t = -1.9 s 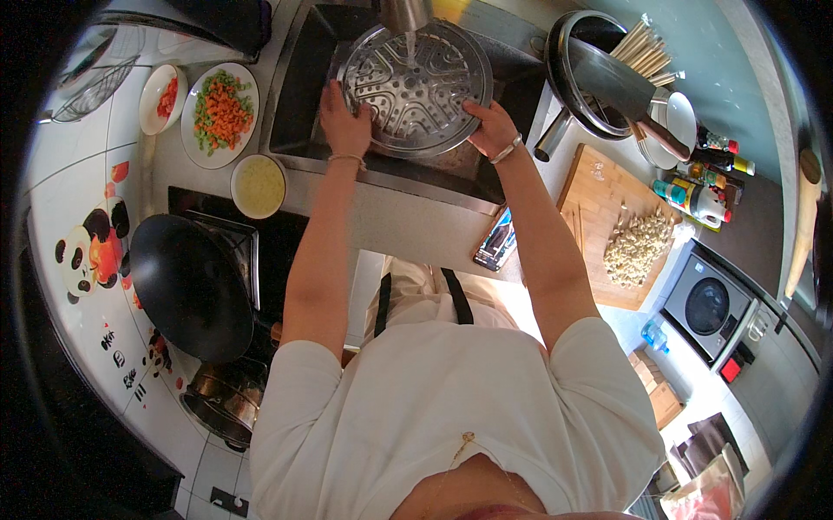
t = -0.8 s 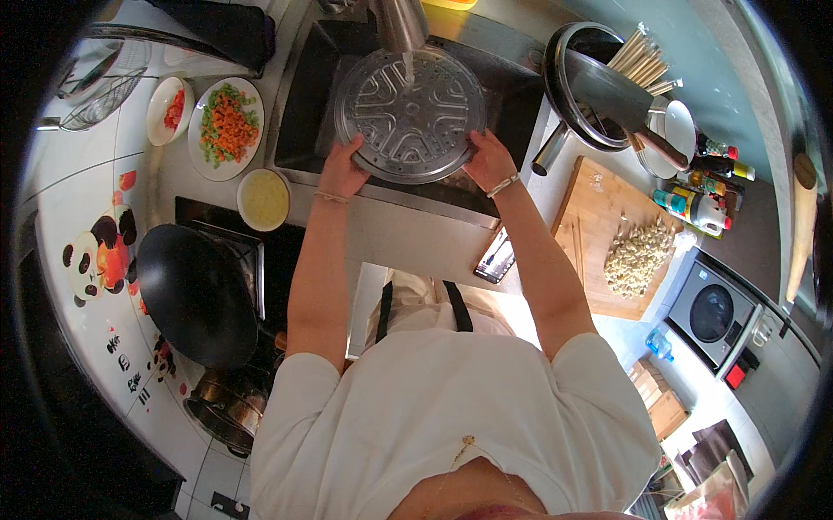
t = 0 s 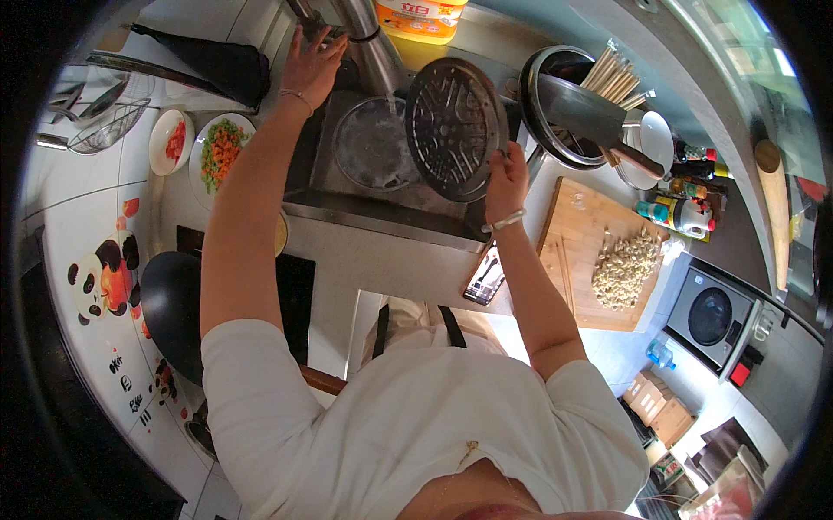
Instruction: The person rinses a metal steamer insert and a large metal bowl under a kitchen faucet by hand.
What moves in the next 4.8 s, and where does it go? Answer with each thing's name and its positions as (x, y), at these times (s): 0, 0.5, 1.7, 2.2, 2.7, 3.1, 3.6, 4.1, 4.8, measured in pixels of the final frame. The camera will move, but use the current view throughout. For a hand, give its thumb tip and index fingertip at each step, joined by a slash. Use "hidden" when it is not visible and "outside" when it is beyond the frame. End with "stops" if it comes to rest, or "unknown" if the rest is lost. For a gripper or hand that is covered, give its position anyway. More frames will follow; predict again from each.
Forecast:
perforated metal steamer insert: (456, 129) (453, 163) (479, 91) (574, 98) (549, 81) stops
large metal bowl: (376, 143) (376, 143) (376, 143) (376, 143) (376, 143) (376, 143) (378, 144) (362, 136) (352, 126)
gray mesh dishcloth: hidden hidden hidden hidden hidden hidden (411, 171) (418, 170) (384, 139)
left hand: (324, 67)/(327, 53) (400, 164)/(373, 147) (352, 166)/(338, 160) (372, 192)/(365, 181) (361, 191)/(355, 180) (364, 176)/(359, 165) (345, 175)/(325, 174) (361, 185)/(360, 182) (343, 167)/(351, 169)
right hand: (492, 153)/(493, 147) (502, 182)/(502, 178) (529, 143)/(528, 123) (568, 148)/(561, 121) (446, 198)/(441, 175) (420, 160)/(432, 150) (416, 164)/(423, 162) (437, 161)/(434, 147) (371, 180)/(358, 170)

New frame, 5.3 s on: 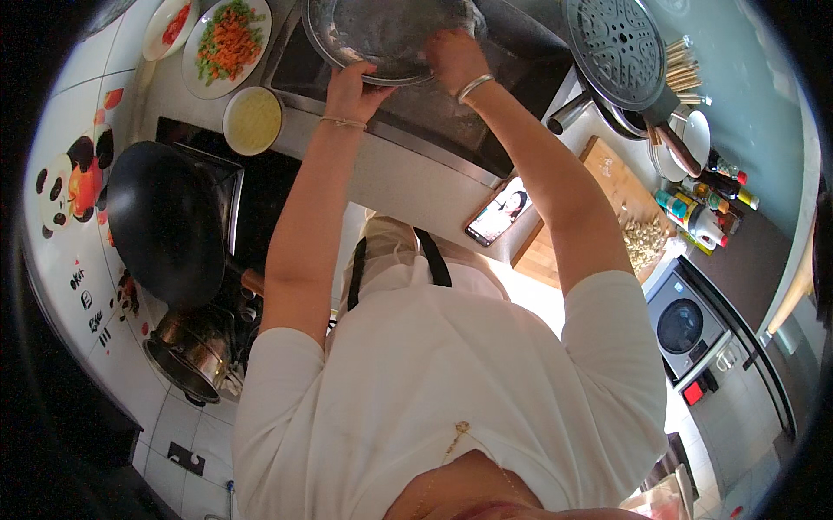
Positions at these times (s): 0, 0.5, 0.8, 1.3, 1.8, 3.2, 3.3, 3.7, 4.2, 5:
large metal bowl: (384, 23) (388, 28) (386, 32) (372, 18) (382, 24) (384, 22) (391, 31) (390, 40) (387, 46) (393, 34)
gray mesh dishcloth: (439, 21) (427, 32) (429, 42) (419, 21) (435, 43) (412, 59) (433, 54) (416, 75) (422, 68) (432, 50)
left hand: (367, 60)/(373, 59) (367, 73)/(373, 72) (357, 69)/(370, 71) (360, 64)/(368, 63) (372, 77)/(374, 74) (390, 80)/(390, 76) (387, 86)/(388, 79) (384, 93)/(385, 91) (378, 104)/(382, 99) (396, 80)/(379, 73)
right hand: (439, 55)/(427, 47) (425, 87)/(410, 73) (446, 84)/(426, 66) (427, 75)/(414, 62) (443, 71)/(428, 56) (425, 92)/(411, 74) (444, 88)/(430, 69) (431, 109)/(415, 87) (438, 107)/(424, 86) (444, 92)/(439, 84)

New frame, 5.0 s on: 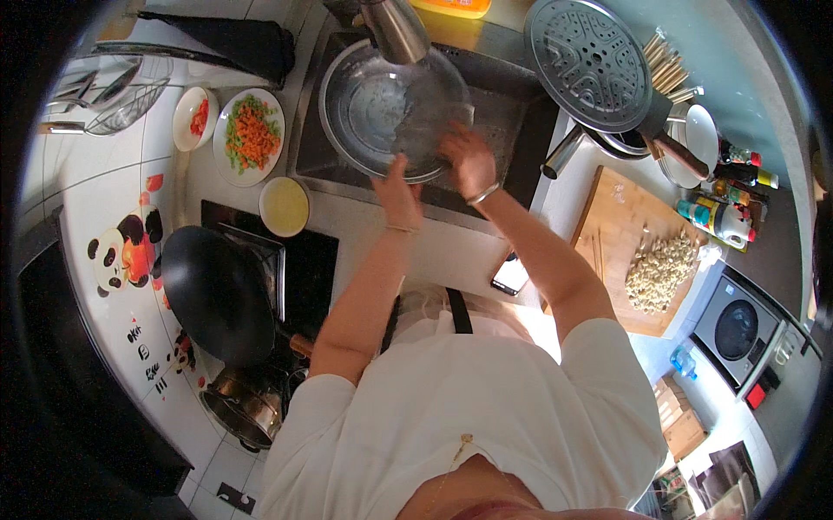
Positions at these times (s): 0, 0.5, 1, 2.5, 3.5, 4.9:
large metal bowl: (392, 110) (402, 114) (401, 108) (424, 127) (440, 143) (442, 151)
gray mesh dishcloth: (431, 117) (445, 106) (428, 121) (417, 124) hidden (390, 122)
left hand: (401, 156)/(386, 150) (390, 164)/(382, 152) (406, 159)/(397, 156) (395, 171)/(403, 171) (401, 163)/(404, 167) (406, 178)/(399, 163)
right hand: (448, 158)/(442, 151) (465, 146)/(445, 125) (425, 179)/(412, 162) (371, 19)/(374, 11) (431, 126)/(429, 108) (395, 115)/(396, 101)

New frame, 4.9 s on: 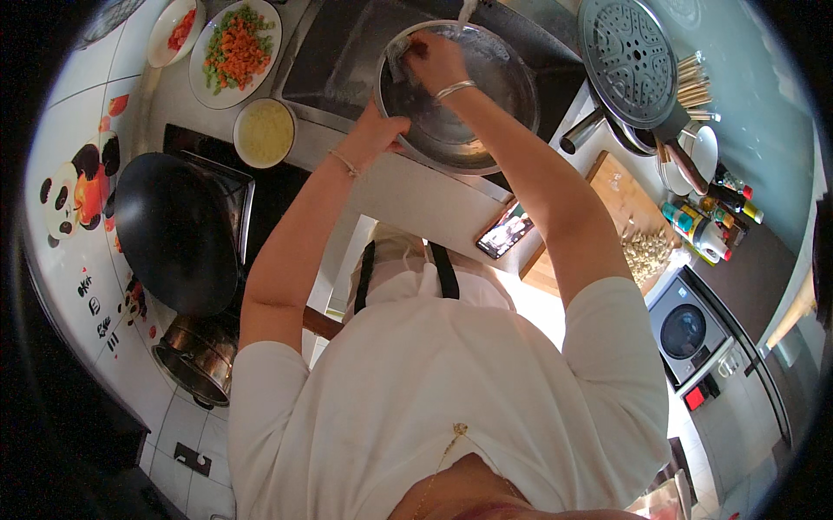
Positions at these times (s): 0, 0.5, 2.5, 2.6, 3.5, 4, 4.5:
large metal bowl: (457, 97) (460, 95) (427, 88) (419, 86) (403, 113) (383, 110) (385, 107)
gray mesh dishcloth: (402, 56) (416, 49) (430, 69) (430, 69) (407, 123) (406, 136) (414, 109)
left hand: (413, 118)/(404, 101) (415, 125)/(395, 85) (383, 125)/(373, 104) (379, 123)/(368, 105) (372, 149)/(357, 145) (347, 159)/(344, 161) (346, 154)/(349, 152)
right hand: (409, 49)/(413, 35) (427, 44)/(438, 38) outside outside (418, 139)/(407, 120) (383, 182)/(377, 157) (375, 138)/(380, 110)

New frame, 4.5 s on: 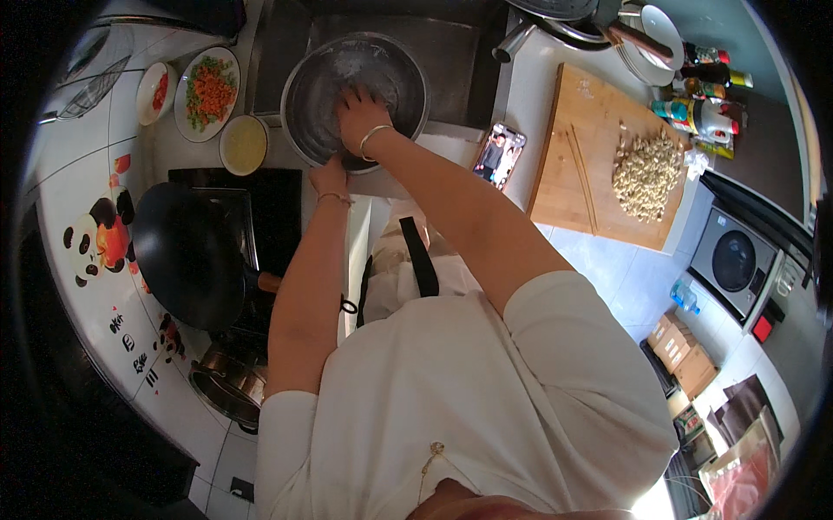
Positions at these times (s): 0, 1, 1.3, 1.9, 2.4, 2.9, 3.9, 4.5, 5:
gray mesh dishcloth: (354, 78) hidden hidden hidden (355, 121) (349, 108) (342, 99) (335, 130) (339, 121)
left hand: (331, 153)/(335, 152) (334, 147)/(337, 150) (330, 140)/(337, 144) (330, 149)/(326, 153) (318, 144)/(313, 146) (334, 154)/(328, 166) (337, 157)/(336, 165) stops
right hand: (344, 124)/(342, 101) (340, 115)/(338, 99) (349, 153)/(341, 135) (365, 157)/(354, 138) (352, 158)/(353, 136) (344, 141)/(347, 119) (343, 127)/(334, 107) (354, 153)/(346, 136) (375, 114)/(372, 92)

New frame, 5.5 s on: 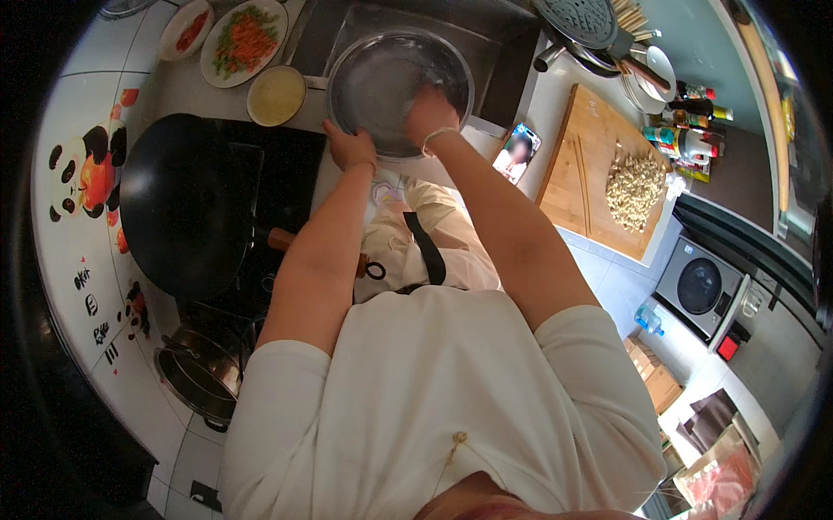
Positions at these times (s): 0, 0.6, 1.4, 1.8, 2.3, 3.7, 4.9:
large metal bowl: (400, 92) (404, 96) (390, 56) (381, 23) (387, 19) (398, 26) (407, 30)
gray mesh dishcloth: (397, 99) (401, 104) (463, 37) (459, 18) (443, 18) (406, 35) (406, 35)
left hand: (357, 129)/(324, 119) (358, 128)/(326, 118) (344, 81)/(316, 76) (343, 34)/(326, 12) (359, 38)/(341, 29) (363, 58)/(354, 58) (348, 23)/(322, 19)
right hand: (416, 113)/(425, 89) (427, 117)/(428, 113) (476, 30)/(475, 27) (473, 5)/(472, 9) (457, 8)/(458, 11) outside (463, 33)/(462, 26)

